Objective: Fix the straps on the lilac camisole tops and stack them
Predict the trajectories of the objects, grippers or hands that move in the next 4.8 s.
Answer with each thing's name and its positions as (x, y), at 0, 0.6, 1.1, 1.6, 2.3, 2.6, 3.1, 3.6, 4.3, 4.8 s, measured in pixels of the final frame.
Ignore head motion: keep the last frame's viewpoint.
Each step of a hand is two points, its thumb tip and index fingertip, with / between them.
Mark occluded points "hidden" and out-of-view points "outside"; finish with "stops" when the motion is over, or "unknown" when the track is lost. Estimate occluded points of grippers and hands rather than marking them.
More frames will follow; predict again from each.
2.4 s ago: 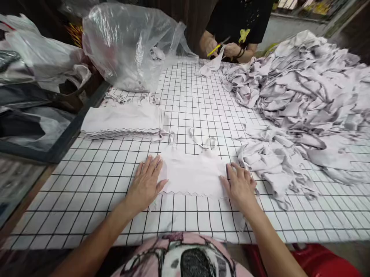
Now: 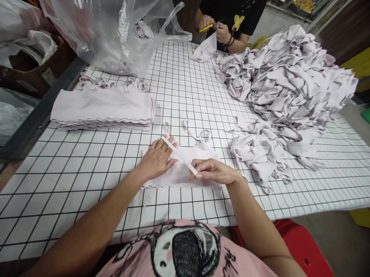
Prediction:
left hand: (177, 159)/(178, 144) (173, 156)/(175, 145) (160, 143)/(160, 140) (165, 143)/(165, 143) (162, 148)/(165, 151) (165, 152)/(165, 152) (169, 156)/(165, 157) (168, 155)/(161, 160) (169, 155)/(165, 159) (169, 157)/(164, 159)
right hand: (197, 178)/(190, 181) (181, 163)/(181, 168) (176, 142)/(178, 145) (163, 137)/(167, 141) (162, 146)/(158, 144) (168, 145)/(168, 146) (169, 149)/(168, 152) (167, 152)/(167, 154) (171, 151)/(172, 156) (162, 122)/(165, 122)

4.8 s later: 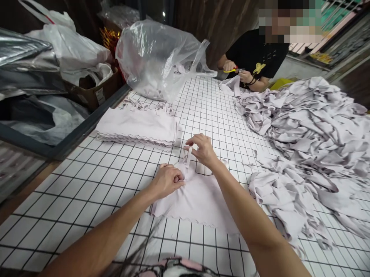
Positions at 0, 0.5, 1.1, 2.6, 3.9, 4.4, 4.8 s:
lilac camisole top: (194, 198) (190, 198) (200, 195) (191, 190) (194, 191) (195, 196) (198, 199)
left hand: (185, 182)/(180, 184) (174, 182)/(174, 179) (187, 193)/(192, 175) (229, 207)/(229, 188) (237, 201)/(238, 197) (230, 186)/(230, 191) (227, 182)/(228, 188)
right hand: (185, 146)/(187, 146) (181, 143)/(188, 150) (203, 146)/(201, 145) (239, 187)/(239, 195) (248, 193)/(245, 200) (246, 180)/(242, 182) (230, 188)/(223, 182)

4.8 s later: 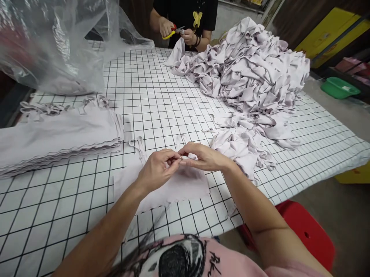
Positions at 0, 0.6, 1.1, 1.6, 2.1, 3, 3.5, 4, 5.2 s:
left hand: (179, 160)/(182, 164) (203, 186)/(203, 194) (205, 209)/(210, 209) (198, 191)/(198, 196) (195, 180)/(191, 188) (177, 169)/(176, 165) (177, 168)/(176, 168) stops
right hand: (181, 165)/(176, 161) (191, 142)/(193, 146) (190, 187)/(194, 195) (185, 149)/(184, 144) (184, 140)/(183, 137) (184, 159)/(184, 161) (179, 162)/(178, 163) (177, 165)/(176, 166) (178, 166)/(177, 166)

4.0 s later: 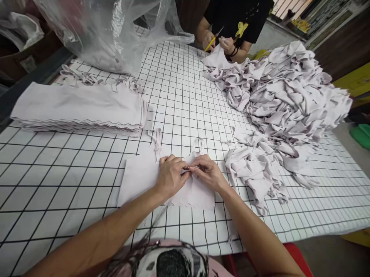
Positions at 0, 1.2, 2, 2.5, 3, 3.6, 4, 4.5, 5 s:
lilac camisole top: (166, 182) (165, 184) (165, 183) (164, 184) (164, 184) (168, 181) (167, 179) (178, 188) (178, 188)
left hand: (188, 170)/(186, 172) (189, 170)/(187, 172) (188, 170)/(187, 173) (188, 171)/(188, 172) (189, 170)/(189, 172) (191, 171)/(192, 156) (198, 178)/(200, 162) (196, 179)/(199, 162) (147, 187)/(154, 167)
right hand: (191, 168)/(189, 168) (192, 169)/(190, 169) (193, 169)/(190, 169) (193, 170)/(190, 170) (197, 165)/(190, 171) (197, 129)/(201, 132) (200, 137)/(202, 135) (212, 190)/(210, 186) (215, 194)/(216, 200)

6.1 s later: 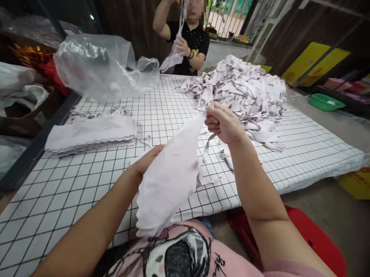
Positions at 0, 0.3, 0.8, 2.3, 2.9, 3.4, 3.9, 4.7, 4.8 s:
lilac camisole top: (171, 173) (167, 185) (164, 187) (187, 165) (159, 151) (158, 183) (165, 180) (166, 174) (165, 171)
left hand: (178, 156)/(180, 158) (150, 167)/(151, 168) (153, 167)/(155, 168) (155, 187)/(154, 189) (100, 149)/(103, 142) (131, 170)/(134, 167) (153, 168)/(146, 173) (128, 168)/(119, 169) (123, 169)/(115, 168)
right hand: (207, 108)/(212, 118) (187, 149)/(188, 150) (169, 178)/(172, 180) (223, 111)/(220, 107) (203, 152)/(200, 150) (185, 175)/(185, 172) (189, 157)/(191, 160) (204, 157)/(205, 160) (209, 156)/(208, 155)

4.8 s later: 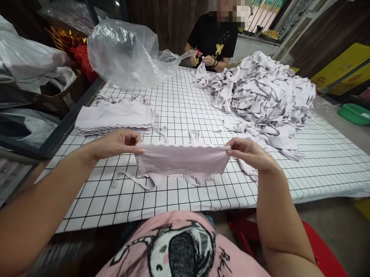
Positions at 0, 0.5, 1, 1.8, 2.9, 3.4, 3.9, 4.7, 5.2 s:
lilac camisole top: (182, 160) (186, 163) (160, 135) (183, 107) (177, 162) (175, 161) (184, 158) (176, 161) (176, 160)
left hand: (144, 153)/(137, 151) (203, 155)/(195, 146) (170, 92)/(167, 96) (153, 101)/(152, 101) (147, 177)/(152, 174) (152, 158)/(157, 149) (177, 153)/(188, 148) (200, 155)/(205, 148) (201, 156)/(204, 149)
right hand: (229, 152)/(227, 151) (188, 136)/(186, 130) (181, 157)/(178, 154) (217, 111)/(215, 109) (214, 176)/(207, 174) (201, 167)/(197, 157) (207, 142)/(205, 142) (194, 139)/(195, 138) (192, 136)/(195, 136)

